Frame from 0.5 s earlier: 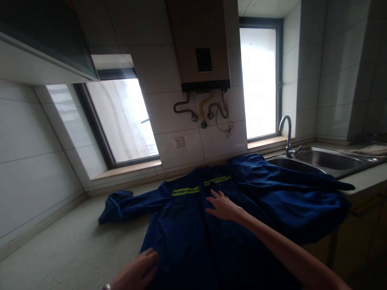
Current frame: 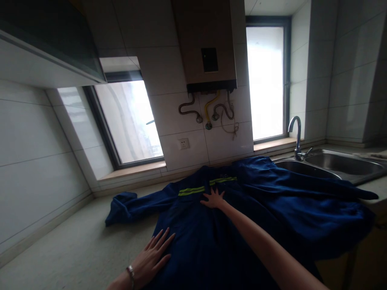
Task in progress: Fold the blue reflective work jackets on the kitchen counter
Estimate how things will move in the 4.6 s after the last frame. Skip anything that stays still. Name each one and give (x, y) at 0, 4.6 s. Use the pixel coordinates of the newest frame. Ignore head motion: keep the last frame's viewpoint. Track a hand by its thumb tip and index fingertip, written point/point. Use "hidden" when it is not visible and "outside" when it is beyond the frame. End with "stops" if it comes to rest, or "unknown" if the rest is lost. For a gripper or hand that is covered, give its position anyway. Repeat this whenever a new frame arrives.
right hand: (201, 201)/(204, 194) (209, 194)/(207, 190)

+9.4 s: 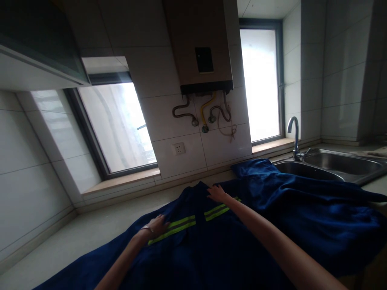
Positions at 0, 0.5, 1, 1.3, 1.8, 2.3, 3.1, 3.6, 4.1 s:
blue work jacket with yellow reflective stripes: (203, 253) (207, 249) stops
left hand: (168, 226)/(164, 222) (190, 212)/(186, 204) (188, 211)/(186, 204) (191, 206)/(195, 198) (195, 198)/(197, 192) (189, 189)/(186, 189) (197, 199)/(195, 193) (197, 196)/(194, 194) (197, 199)/(197, 210)
right hand: (208, 196)/(209, 192) (215, 185)/(215, 186) (220, 186)/(219, 186) (225, 182)/(226, 181) (213, 188)/(208, 182) (211, 189)/(210, 190) (213, 176)/(211, 180) (202, 190)/(202, 187) (210, 193)/(208, 191)

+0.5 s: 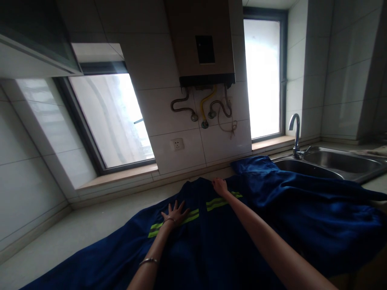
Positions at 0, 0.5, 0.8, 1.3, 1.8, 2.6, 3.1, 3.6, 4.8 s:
left hand: (188, 209)/(184, 201) (185, 208)/(184, 201) (189, 203)/(193, 195) (193, 195)/(196, 189) (187, 186)/(184, 186) (195, 196)/(193, 190) (195, 193)/(192, 191) (195, 196)/(195, 207) (205, 209)/(198, 200)
right hand: (214, 182)/(214, 183) (219, 183)/(218, 183) (224, 179)/(225, 178) (211, 185)/(207, 179) (210, 186)/(209, 187) (212, 173)/(210, 176) (200, 187)/(201, 184) (209, 190)/(206, 188) (249, 172)/(250, 168)

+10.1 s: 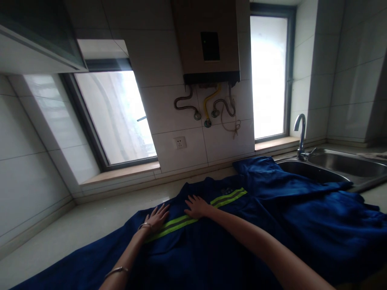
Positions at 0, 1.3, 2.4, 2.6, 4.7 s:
blue work jacket with yellow reflective stripes: (206, 246) (208, 239) (206, 225) (205, 220) (210, 234)
left hand: (168, 211)/(170, 205) (191, 203)/(190, 196) stops
right hand: (185, 212)/(186, 201) (204, 193)/(206, 186) unknown

